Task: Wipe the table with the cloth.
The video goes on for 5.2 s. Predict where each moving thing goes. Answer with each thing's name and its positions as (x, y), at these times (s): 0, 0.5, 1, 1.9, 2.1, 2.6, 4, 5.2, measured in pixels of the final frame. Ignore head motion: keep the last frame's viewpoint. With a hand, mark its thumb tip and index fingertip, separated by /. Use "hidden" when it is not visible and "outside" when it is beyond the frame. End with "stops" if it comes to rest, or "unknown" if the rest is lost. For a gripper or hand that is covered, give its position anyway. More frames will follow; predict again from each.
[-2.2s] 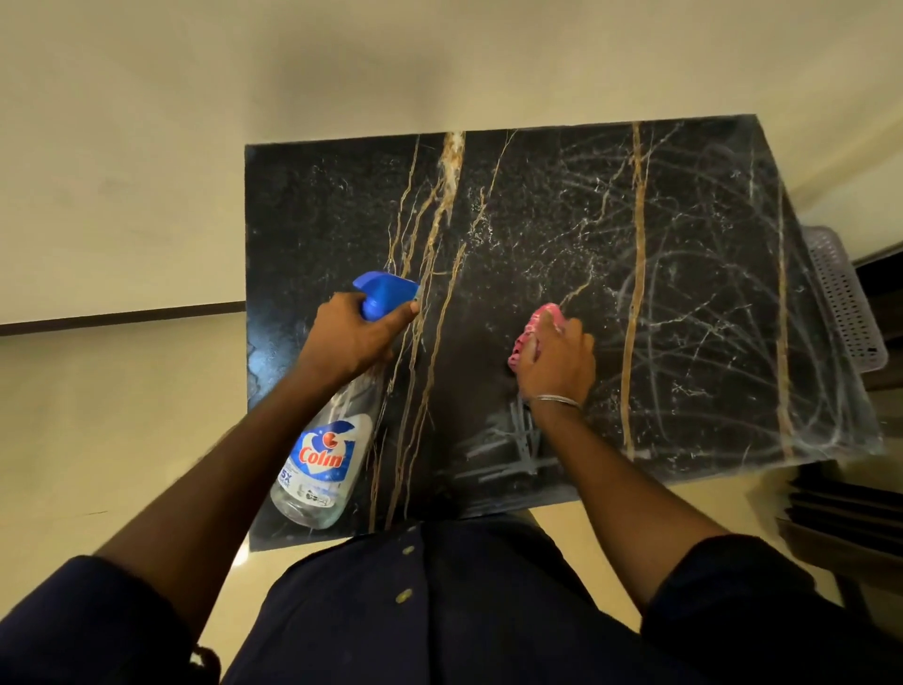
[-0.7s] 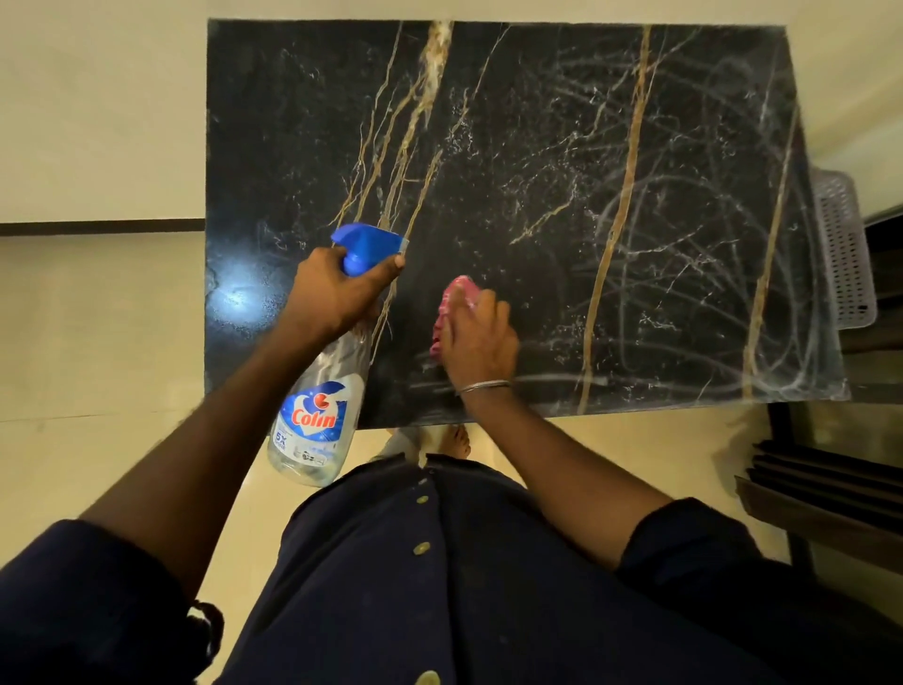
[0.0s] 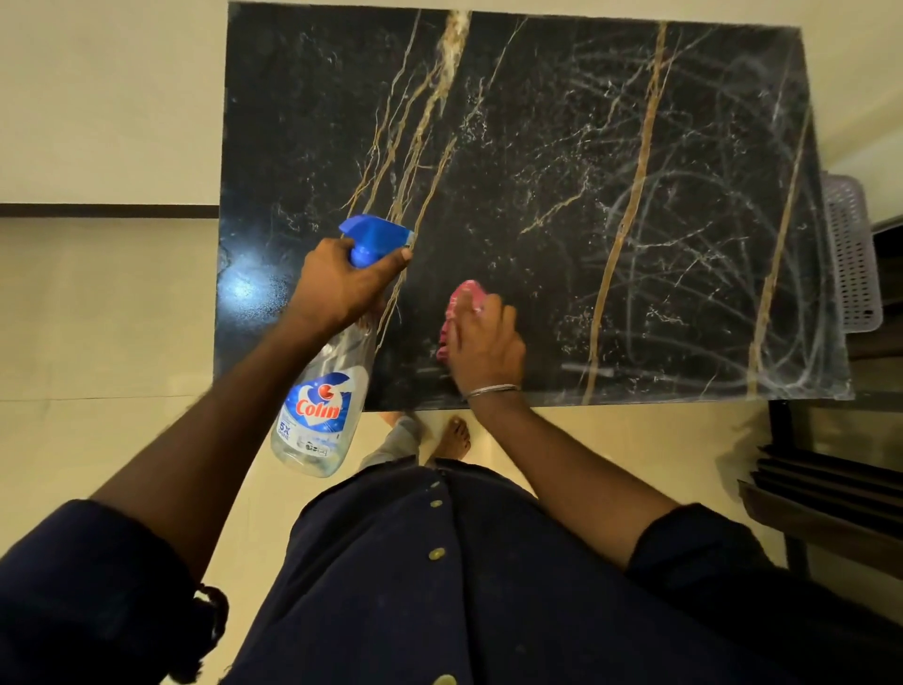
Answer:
Colin spray bottle with blue nozzle: (336, 364) (336, 366) (336, 362) (350, 331) (345, 319) (311, 288) (485, 270) (460, 112)
pink checked cloth: (461, 308) (519, 320) (452, 358) (525, 350) (461, 315) (469, 205) (579, 196) (595, 59)
left hand: (400, 246)/(377, 257) (399, 248)/(376, 258) (400, 247)/(379, 260) (418, 214)/(394, 230) (423, 214)/(398, 220) (390, 182)/(368, 191) (580, 141)/(522, 200) outside/(487, 17)
right hand: (457, 330)/(472, 299) (514, 335)/(532, 307) (448, 380)/(456, 341) (525, 362)/(532, 332) (458, 335)/(463, 300) (484, 227)/(465, 188) (613, 171)/(577, 159) (563, 89)/(575, 53)

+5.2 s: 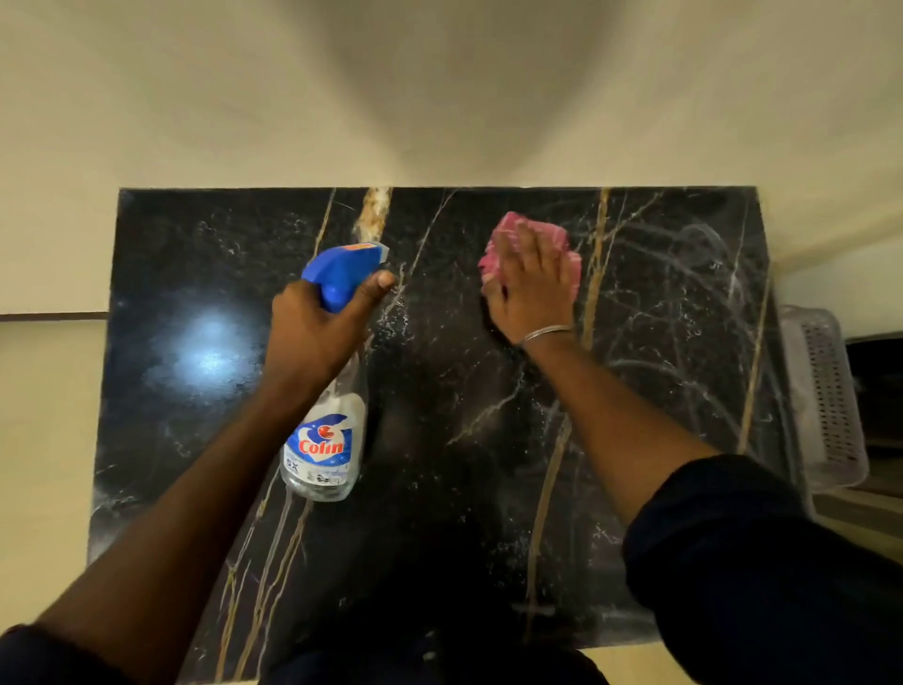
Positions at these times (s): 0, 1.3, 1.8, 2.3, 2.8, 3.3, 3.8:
Colin spray bottle with blue nozzle: (332, 403) (349, 443) (349, 471) (340, 479) (329, 506) (355, 521) (389, 545)
pink checked cloth: (525, 243) (460, 273) (515, 285) (605, 315) (477, 346) (540, 351) (629, 380)
left hand: (385, 267)/(370, 273) (404, 308)/(385, 320) (412, 335)/(393, 336) (411, 352)/(390, 354) (403, 377)/(386, 377) (430, 391)/(410, 390) (469, 424)/(448, 416)
right hand: (491, 276)/(503, 232) (459, 309)/(449, 263) (509, 324)/(521, 279) (602, 344)/(609, 304) (478, 384)/(469, 342) (534, 381)/(541, 344) (622, 401)/(627, 365)

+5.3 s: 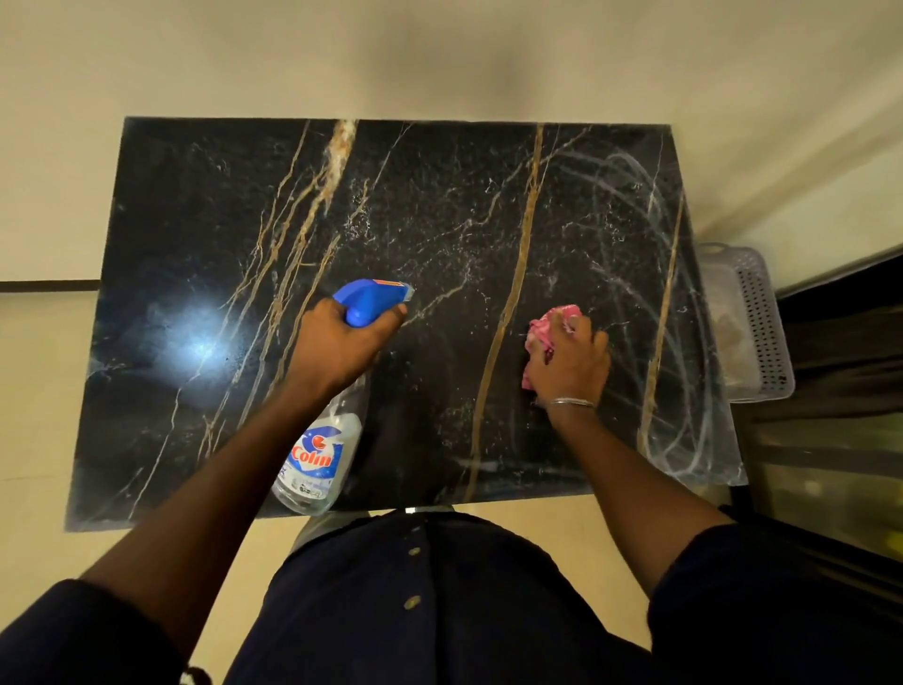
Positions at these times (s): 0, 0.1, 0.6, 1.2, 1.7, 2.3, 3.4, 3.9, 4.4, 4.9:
Colin spray bottle with blue nozzle: (332, 418) (332, 423) (313, 426) (296, 418) (304, 433) (312, 455) (434, 427) (442, 435) (444, 418) (426, 373)
pink checked cloth: (552, 332) (513, 331) (558, 345) (503, 387) (439, 424) (428, 442) (571, 418) (504, 339) (514, 333) (482, 252)
left hand: (397, 304)/(381, 313) (397, 311)/(380, 316) (388, 315)/(368, 320) (386, 322)/(372, 319) (395, 342)/(380, 340) (404, 363)/(388, 352) (523, 335)/(507, 337) (508, 324)/(498, 333) (494, 307)/(482, 318) (468, 271)/(456, 279)
right hand: (540, 343)/(561, 317) (499, 345)/(519, 319) (549, 363)/(562, 330) (488, 406)/(506, 371) (425, 449)/(439, 408) (411, 464)/(428, 422) (557, 442)/(568, 408) (504, 377)/(486, 345) (526, 379)/(494, 342) (493, 291)/(461, 263)

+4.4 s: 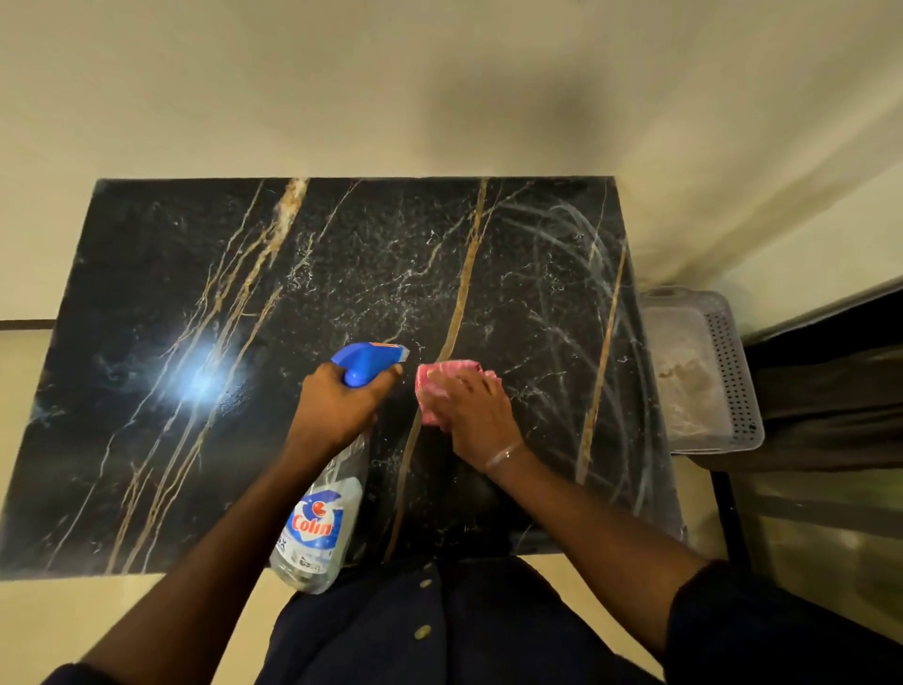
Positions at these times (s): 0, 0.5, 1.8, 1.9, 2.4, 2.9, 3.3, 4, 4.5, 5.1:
Colin spray bottle with blue nozzle: (333, 480) (323, 431) (300, 442) (296, 442) (320, 389) (338, 321) (350, 283) (353, 296) (358, 294) (353, 300)
pink checked cloth: (443, 384) (416, 303) (448, 351) (449, 353) (466, 278) (427, 230) (517, 192) (554, 186) (590, 189) (578, 212)
left hand: (394, 365)/(382, 377) (377, 328)/(366, 335) (377, 324)/(356, 333) (383, 325)/(360, 334) (397, 286)/(379, 297) (391, 235)/(379, 233) (396, 201)/(387, 209) (395, 211)/(386, 224) (404, 215)/(393, 228) (400, 223)/(391, 229)
right hand: (455, 432)/(422, 394) (428, 341)/(396, 314) (476, 326)/(440, 325) (478, 328)/(441, 326) (466, 272)/(470, 242) (404, 254)/(428, 222) (514, 217)/(523, 186) (543, 211)/(562, 182) (588, 215)/(601, 187) (571, 242)/(586, 207)

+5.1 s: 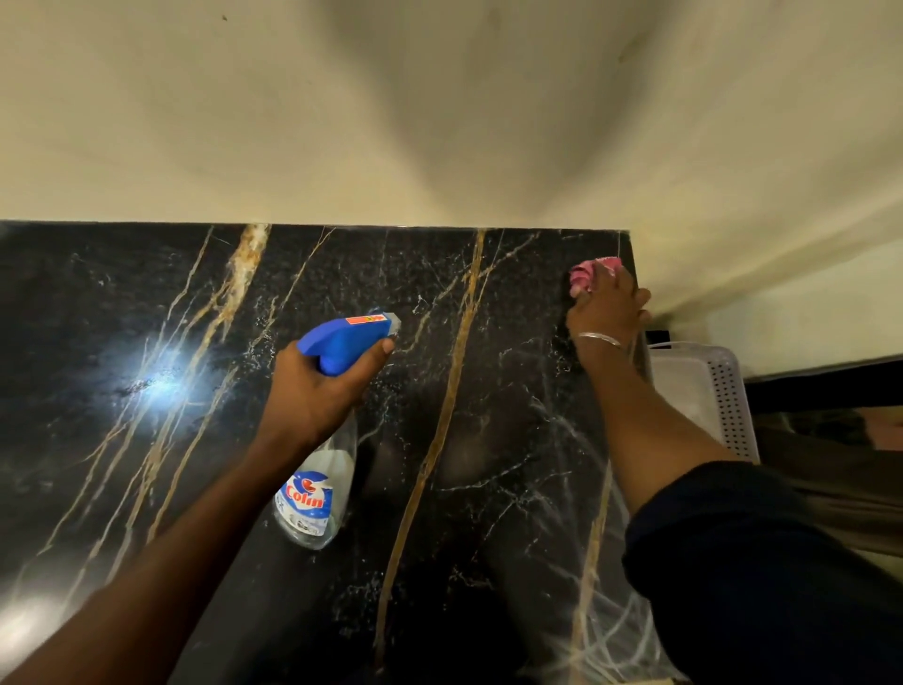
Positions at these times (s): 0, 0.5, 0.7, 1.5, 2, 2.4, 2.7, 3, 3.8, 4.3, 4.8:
Colin spray bottle with blue nozzle: (322, 452) (309, 461) (304, 470) (306, 502) (320, 516) (319, 528) (314, 535) (312, 541) (292, 544) (330, 527) (303, 570)
pink checked cloth: (590, 275) (595, 295) (578, 299) (561, 317) (577, 335) (475, 362) (510, 366) (634, 365) (601, 299) (568, 350) (461, 402)
left hand: (384, 341)/(372, 347) (376, 341)/(364, 346) (373, 346)/(362, 350) (383, 376)/(374, 370) (397, 388)/(384, 398) (400, 394)/(385, 406) (396, 399)/(384, 407) (397, 406)/(383, 409) (370, 407)/(357, 420) (408, 394)/(396, 405) (383, 429)/(371, 436)
right hand: (581, 309)/(599, 270) (593, 324)/(600, 287) (565, 326)/(585, 291) (552, 340)/(569, 311) (573, 364)/(584, 327) (470, 385)/(480, 353) (512, 397)/(512, 354) (610, 398)/(642, 360) (600, 327)/(614, 296) (574, 385)/(569, 340) (459, 436)/(462, 393)

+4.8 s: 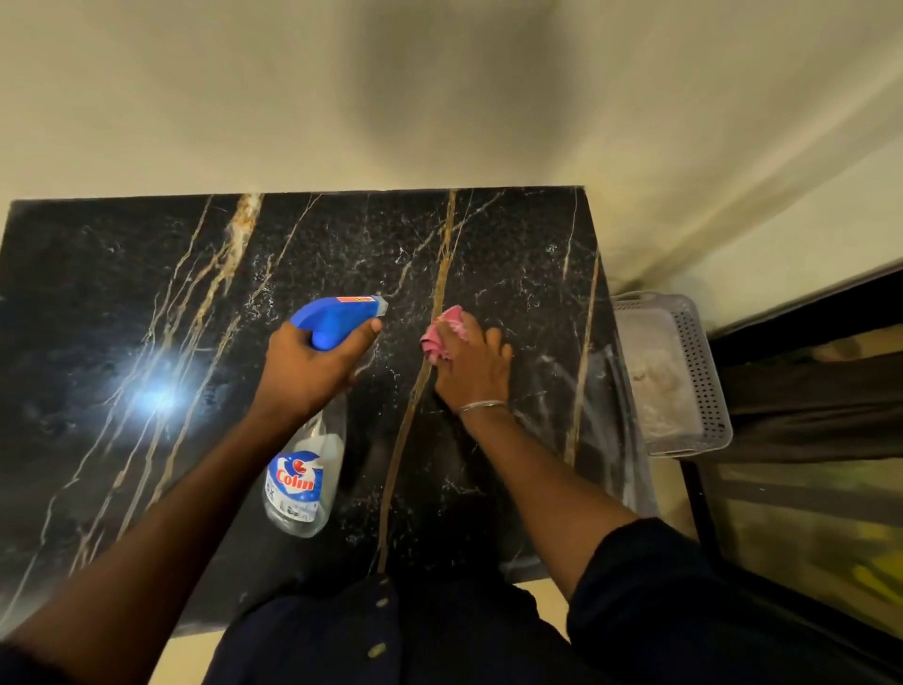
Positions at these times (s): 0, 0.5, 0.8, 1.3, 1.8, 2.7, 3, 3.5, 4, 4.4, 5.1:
Colin spray bottle with blue nozzle: (310, 436) (290, 450) (305, 458) (323, 461) (330, 477) (332, 488) (326, 497) (342, 492) (334, 506) (329, 516) (353, 523)
pink checked cloth: (443, 333) (575, 335) (429, 361) (581, 343) (460, 389) (547, 382) (574, 391) (567, 402) (484, 447) (615, 430) (614, 457)
left hand: (372, 318)/(362, 329) (360, 331)/(349, 338) (373, 339)/(364, 349) (395, 342)/(384, 351) (405, 352)/(391, 358) (409, 366)/(394, 378) (405, 376)/(391, 385) (426, 372)/(409, 379) (423, 388)/(408, 388) (426, 397)/(410, 398) (446, 405)/(429, 411)
right hand: (442, 363)/(443, 326) (565, 362)/(581, 329) (435, 392)/(431, 351) (576, 362)/(590, 333) (465, 423)/(464, 381) (545, 415)/(551, 371) (564, 414)/(583, 382) (565, 434)/(573, 394) (481, 489)/(488, 443) (604, 452)/(627, 423) (600, 481)/(625, 452)

